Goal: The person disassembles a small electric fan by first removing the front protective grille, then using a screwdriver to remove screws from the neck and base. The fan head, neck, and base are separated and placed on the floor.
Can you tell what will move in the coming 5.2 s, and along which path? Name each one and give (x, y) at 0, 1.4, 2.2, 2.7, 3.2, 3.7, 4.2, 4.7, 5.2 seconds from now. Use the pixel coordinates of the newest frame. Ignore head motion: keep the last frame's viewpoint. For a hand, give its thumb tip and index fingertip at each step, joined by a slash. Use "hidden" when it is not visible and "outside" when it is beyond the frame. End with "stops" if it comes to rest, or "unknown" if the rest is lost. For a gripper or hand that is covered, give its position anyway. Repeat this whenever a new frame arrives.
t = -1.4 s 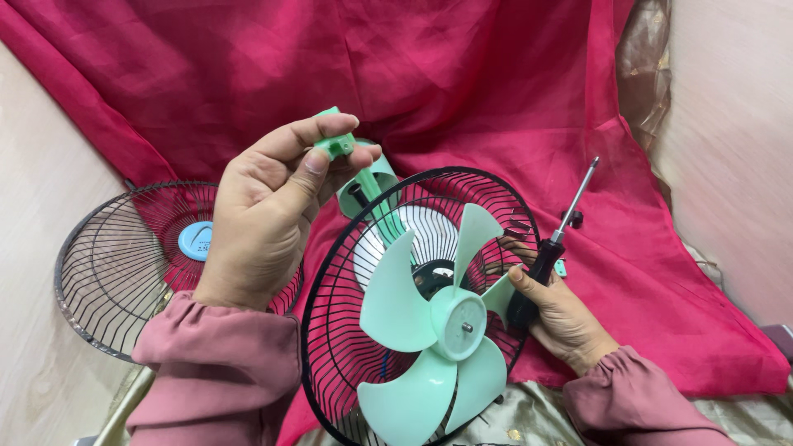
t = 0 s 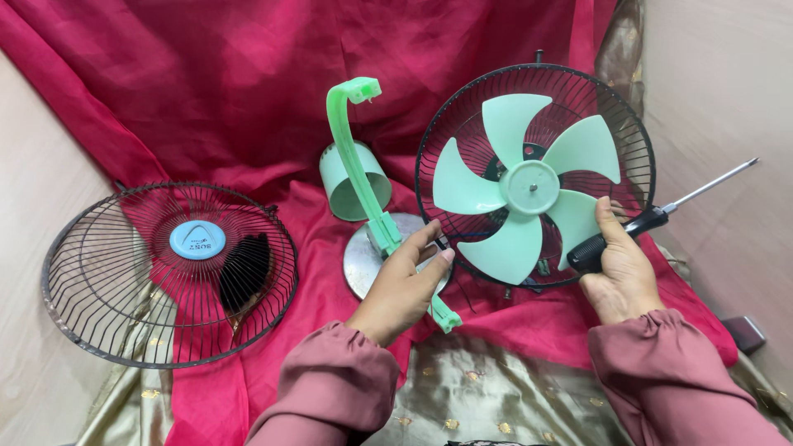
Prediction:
fan head with green blades and black rear grille: (534, 180) (507, 157) (520, 150) (521, 140) stops
black-handled screwdriver: (659, 214) (608, 211) (599, 231) (615, 262) (510, 300) (505, 303) (507, 300) (500, 283) (504, 230)
fan stand with green curved neck and round metal base: (388, 238) (388, 238) (388, 238) (388, 238) (381, 233) (372, 233) (291, 216) (319, 218) (403, 261)
left hand: (451, 253)/(439, 221) (410, 321)/(387, 272) (411, 316)/(389, 267) (411, 314)/(391, 265) (413, 249)/(355, 249) (387, 254)/(352, 235) (313, 228)/(277, 219) (331, 229)/(345, 233) (415, 274)/(407, 261)
right hand: (607, 201)/(607, 205) (560, 199)/(554, 194) (564, 229)/(559, 232) (585, 260)/(594, 258) (490, 317)/(487, 306) (486, 322)/(485, 312) (487, 323)/(487, 312) (485, 293)/(474, 292) (521, 215)/(474, 235)

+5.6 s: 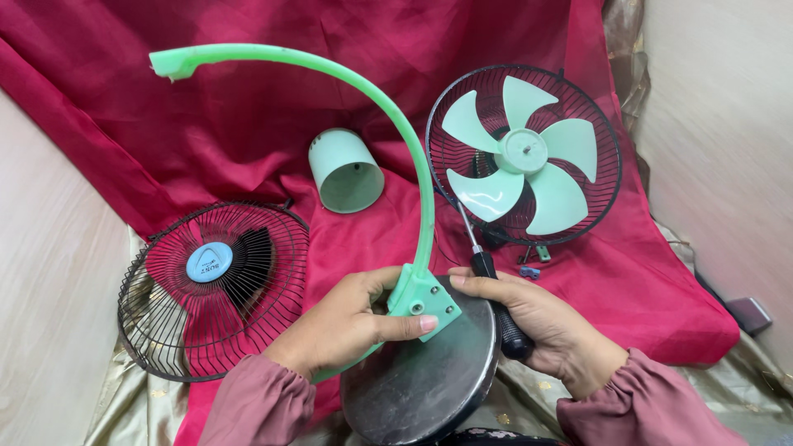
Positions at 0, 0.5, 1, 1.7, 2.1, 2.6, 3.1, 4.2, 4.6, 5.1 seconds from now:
black-handled screwdriver: (486, 270) (536, 234) (540, 223) (453, 245) (457, 240) (491, 229) (470, 231) (472, 216) (434, 215) (431, 230)
fan stand with green curved neck and round metal base: (419, 301) (453, 255) (438, 231) (395, 227) (394, 216) (411, 217) (404, 216) (342, 186) (375, 228) (382, 256)
left hand: (435, 322)/(441, 291) (319, 315)/(298, 265) (387, 280)/(359, 240) (384, 223)/(372, 206) (377, 226)/(372, 206) (398, 237)/(385, 217) (405, 230)/(379, 210) (292, 185)/(319, 183) (345, 224)/(361, 213) (356, 245)/(381, 245)
right hand: (465, 279)/(447, 281) (505, 239)/(491, 228) (492, 236)/(505, 210) (425, 286)/(431, 251) (419, 276)/(426, 253) (435, 262)/(451, 239) (422, 271)/(436, 241) (445, 245)/(437, 233) (405, 247)/(406, 241) (410, 259)/(409, 265)

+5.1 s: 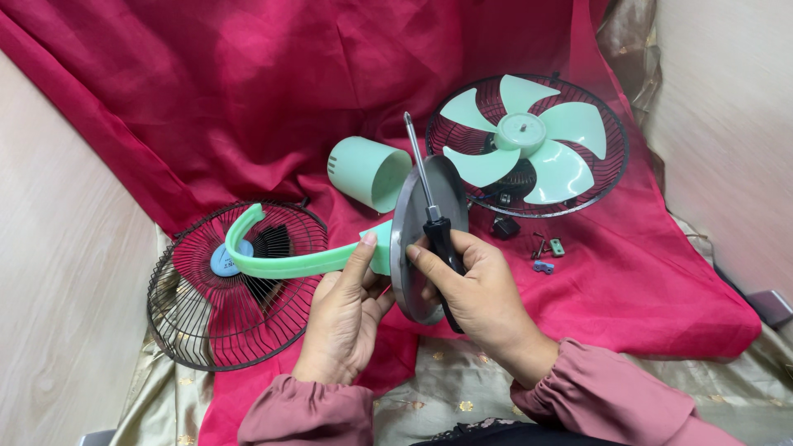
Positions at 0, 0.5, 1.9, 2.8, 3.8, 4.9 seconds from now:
black-handled screwdriver: (436, 223) (437, 232) (431, 223) (417, 197) (387, 238) (434, 264)
fan stand with green curved neck and round metal base: (388, 248) (387, 255) (382, 255) (371, 219) (370, 259) (378, 264)
left hand: (362, 238)/(388, 239) (416, 274)/(381, 243) (389, 268)/(380, 250) (368, 220)/(343, 199) (352, 242)/(370, 249) (368, 266)/(389, 270)
right hand: (416, 252)/(415, 257) (418, 264)/(415, 264) (404, 257)/(409, 267) (396, 227)/(398, 228) (387, 278)/(390, 267) (406, 274)/(400, 290)

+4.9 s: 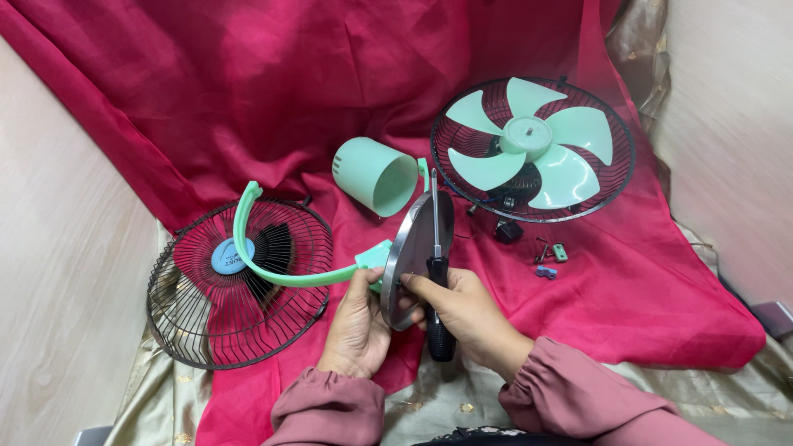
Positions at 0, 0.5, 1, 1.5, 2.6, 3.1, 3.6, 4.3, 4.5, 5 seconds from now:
right hand: (409, 275)/(403, 291) (408, 276)/(400, 287) (410, 281)/(403, 289) (402, 296)/(407, 285) (410, 281)/(402, 290) (407, 285)/(407, 294) (417, 273)/(403, 286) (412, 286)/(408, 288) (410, 286)/(409, 278) (416, 276)/(404, 293)

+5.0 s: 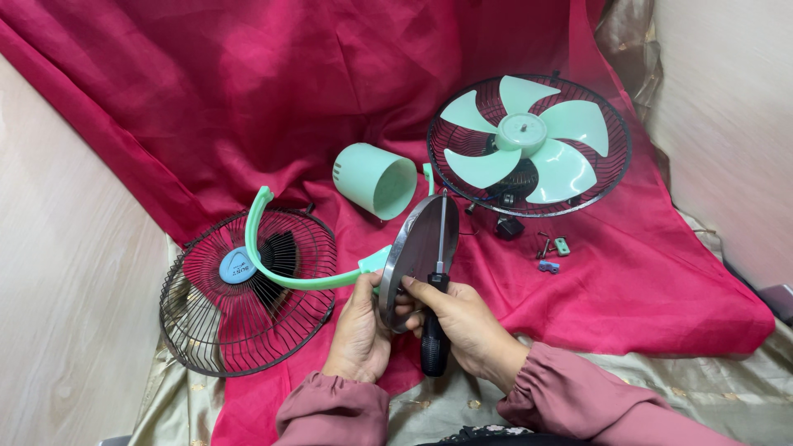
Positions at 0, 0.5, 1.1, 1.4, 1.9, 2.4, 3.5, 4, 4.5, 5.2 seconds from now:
black-handled screwdriver: (439, 281) (440, 283) (442, 280) (442, 275) (436, 278) (436, 271) (503, 253) (496, 229) (438, 264) (447, 295)
fan stand with green curved neck and round metal base: (380, 266) (383, 267) (383, 269) (383, 267) (382, 267) (383, 263) (381, 251) (360, 232) (351, 222) (361, 233)
left hand: (372, 271)/(395, 277) (374, 273)/(396, 283) (372, 275)/(396, 275) (372, 275)/(394, 275) (373, 274)/(396, 271) (371, 275)/(348, 281) (390, 260)/(374, 242) (353, 235)/(366, 225) (335, 222)/(349, 214) (352, 232)/(361, 226)
right hand: (412, 280)/(401, 297) (409, 285)/(403, 295) (413, 283)/(407, 287) (409, 290)/(410, 282) (403, 301)/(401, 296) (406, 292)/(406, 282) (470, 261)/(478, 258) (473, 249)/(474, 229) (446, 290)/(435, 241) (458, 311)/(436, 273)

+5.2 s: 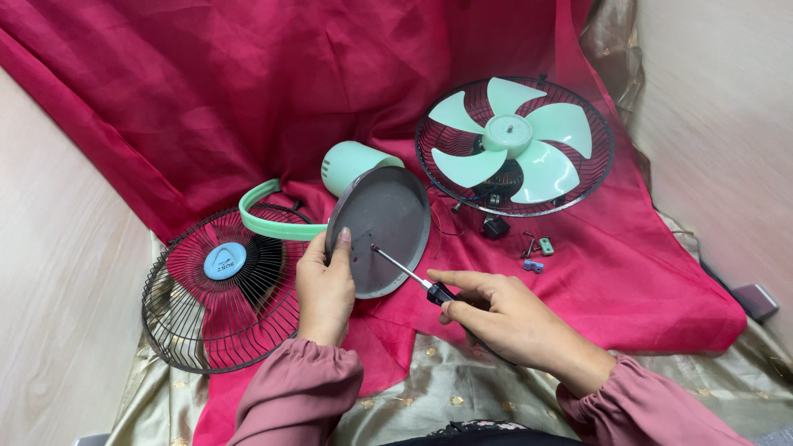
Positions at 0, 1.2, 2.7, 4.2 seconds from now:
left hand: (345, 232)/(353, 227) (348, 238)/(352, 233) (360, 253)/(338, 221) (362, 252)/(332, 225)
right hand: (450, 309)/(428, 272) (448, 307)/(429, 277) (482, 274)/(465, 300) (484, 277)/(468, 298)

